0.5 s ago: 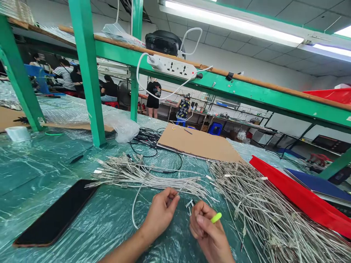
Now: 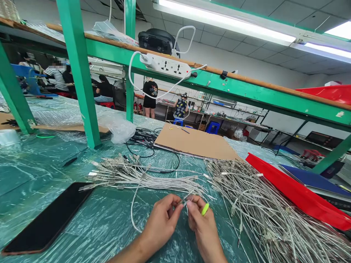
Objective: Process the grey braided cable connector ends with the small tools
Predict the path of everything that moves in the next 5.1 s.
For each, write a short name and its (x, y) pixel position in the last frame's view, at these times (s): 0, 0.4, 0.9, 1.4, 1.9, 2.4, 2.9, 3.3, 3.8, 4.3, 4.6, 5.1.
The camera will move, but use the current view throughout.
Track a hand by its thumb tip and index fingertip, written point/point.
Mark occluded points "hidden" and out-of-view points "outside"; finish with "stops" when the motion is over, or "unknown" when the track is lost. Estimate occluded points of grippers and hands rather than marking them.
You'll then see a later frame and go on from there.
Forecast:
neon yellow-green handled pick tool: (204, 210) (202, 223) (205, 212) (206, 211) (208, 208) (207, 213) (204, 211) (207, 212) (215, 221) (209, 223) stops
grey braided cable: (133, 221) (129, 224) (141, 219) (141, 221) (142, 218) (140, 219) (141, 219) (143, 218) (146, 214) stops
left hand: (183, 204)/(183, 208) (180, 199)/(179, 204) (186, 201)/(187, 211) (190, 207)/(189, 216) (190, 210)/(191, 217) (188, 203)/(186, 207) (190, 207)/(187, 211) (189, 205)/(187, 210) (187, 199)/(185, 202) (186, 199)/(185, 204) (186, 200)/(186, 203) (186, 199)/(187, 207)
right hand: (189, 200)/(187, 202) (182, 213)/(182, 219) (189, 201)/(186, 202) (190, 201)/(188, 209) (193, 197)/(193, 206) (190, 201)/(188, 203) (187, 202)/(185, 204) (191, 201)/(188, 205) (203, 201)/(193, 204) (195, 204)/(190, 207) stops

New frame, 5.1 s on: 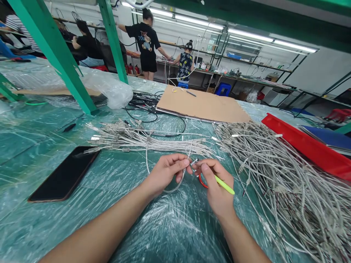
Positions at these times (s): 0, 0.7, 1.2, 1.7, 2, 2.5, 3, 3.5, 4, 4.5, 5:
neon yellow-green handled pick tool: (219, 182) (215, 185) (218, 186) (214, 171) (213, 172) (216, 169) (211, 170) (214, 169) (217, 166) (218, 174) (215, 173)
grey braided cable: (149, 172) (147, 174) (146, 178) (143, 183) (144, 185) (141, 181) (143, 184) (143, 182) (146, 176) (142, 178) (141, 179)
left hand: (191, 160)/(192, 167) (193, 162)/(192, 165) (195, 163)/(191, 165) (191, 162)/(187, 164) (192, 166)/(189, 169) (189, 158)/(188, 164) (195, 164)/(192, 170) (196, 169)/(195, 176) (193, 171)/(198, 177) (195, 170)/(191, 170) (195, 168)/(189, 168)
right hand: (204, 164)/(197, 167) (198, 169)/(191, 170) (202, 168)/(194, 170) (200, 158)/(196, 162) (195, 160)/(193, 164) (196, 160)/(194, 164) (193, 162)/(191, 162) (195, 161)/(195, 167) (200, 157)/(199, 164) (197, 162)/(197, 164) (196, 162)/(197, 164)

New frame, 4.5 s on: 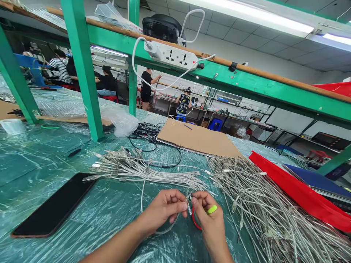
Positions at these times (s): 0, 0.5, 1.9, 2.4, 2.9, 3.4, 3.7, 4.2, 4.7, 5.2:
neon yellow-green handled pick tool: (211, 210) (208, 209) (211, 213) (198, 210) (203, 209) (215, 203) (204, 207) (206, 205) (207, 204) (203, 208)
grey braided cable: (142, 210) (141, 212) (141, 212) (137, 218) (139, 214) (141, 212) stops
left hand: (190, 205)/(187, 206) (190, 203)/(185, 203) (190, 200)/(188, 203) (189, 202)/(188, 205) (189, 199)/(187, 202) (188, 197)/(188, 204) (188, 197)/(188, 205) (189, 199)/(191, 210) (188, 196)/(190, 208) (189, 200)/(190, 209)
right hand: (193, 197)/(193, 199) (192, 197)/(192, 199) (194, 197)/(192, 199) (188, 201)/(188, 193) (189, 198)/(188, 202) (203, 190)/(201, 192) (191, 199)/(190, 193) (194, 194)/(190, 200) (195, 195)/(193, 194) (190, 198)/(189, 203)

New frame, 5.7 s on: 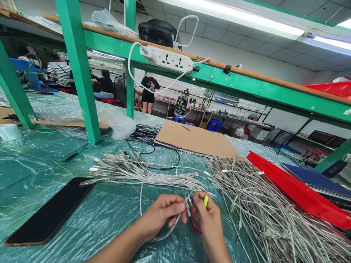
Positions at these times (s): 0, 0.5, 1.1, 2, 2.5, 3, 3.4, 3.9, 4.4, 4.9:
neon yellow-green handled pick tool: (206, 202) (202, 209) (204, 206) (203, 209) (202, 210) (208, 211) (203, 206) (207, 225) (207, 222) (207, 209)
left hand: (187, 203)/(190, 211) (187, 202)/(188, 211) (188, 208)/(190, 216) (188, 204)/(187, 205) (188, 202)/(187, 204) (184, 194)/(186, 201) (186, 210)/(189, 221) (189, 238)/(194, 252) (187, 233)/(191, 247) (186, 204)/(186, 214)
right hand: (194, 194)/(193, 202) (188, 199)/(188, 200) (193, 196)/(193, 203) (189, 199)/(189, 206) (189, 199)/(187, 207) (195, 198)/(192, 204) (193, 207)/(181, 198) (197, 241)/(178, 225) (195, 239)/(187, 232) (189, 207)/(189, 206)

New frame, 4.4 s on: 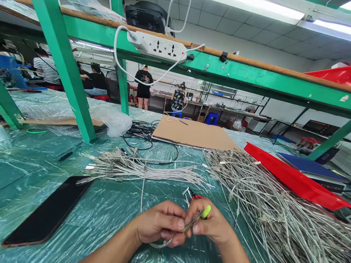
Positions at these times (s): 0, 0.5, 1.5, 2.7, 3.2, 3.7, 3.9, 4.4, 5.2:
neon yellow-green handled pick tool: (205, 213) (205, 201) (201, 199) (200, 204) (198, 202) (201, 194) (203, 193) (208, 193) (205, 197)
grey braided cable: (141, 211) (142, 209) (144, 211) (133, 217) (139, 218) (141, 211) (142, 207) (141, 207) (144, 208)
left hand: (185, 224)/(190, 237) (184, 197)/(184, 207) (189, 202)/(183, 185) (176, 181)/(177, 188) (185, 202)/(184, 208) (182, 193)/(182, 199) (183, 192)/(182, 197) (181, 189)/(179, 197) (185, 195)/(182, 206)
right hand: (193, 230)/(185, 224) (187, 199)/(187, 199) (188, 192)/(187, 198) (185, 200)/(184, 206) (185, 192)/(187, 201) (189, 187)/(189, 195) (190, 185)/(190, 193) (196, 187)/(197, 193) (190, 190)/(191, 194)

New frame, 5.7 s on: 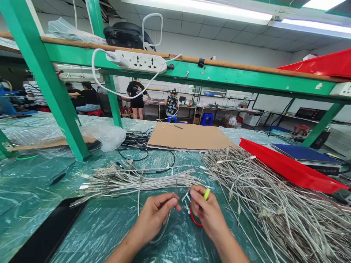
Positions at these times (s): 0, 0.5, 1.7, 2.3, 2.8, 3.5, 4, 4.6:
neon yellow-green handled pick tool: (206, 196) (197, 205) (197, 201) (208, 197) (199, 200) (203, 200) (206, 195) (199, 198)
grey braided cable: (138, 215) (140, 215) (136, 226) (132, 232) (135, 224) (133, 229) (131, 233) (138, 230)
left hand: (178, 198)/(180, 205) (179, 200)/(185, 216) (182, 204)/(184, 213) (179, 201)/(183, 207) (178, 199)/(186, 210) (182, 201)/(183, 217) (176, 198)/(177, 209) (180, 201)/(183, 214)
right hand: (192, 191)/(190, 194) (180, 201)/(176, 198) (181, 196)/(182, 201) (199, 186)/(202, 198) (185, 199)/(179, 194) (186, 195)/(187, 201) (192, 190)/(190, 192) (185, 195)/(183, 199)

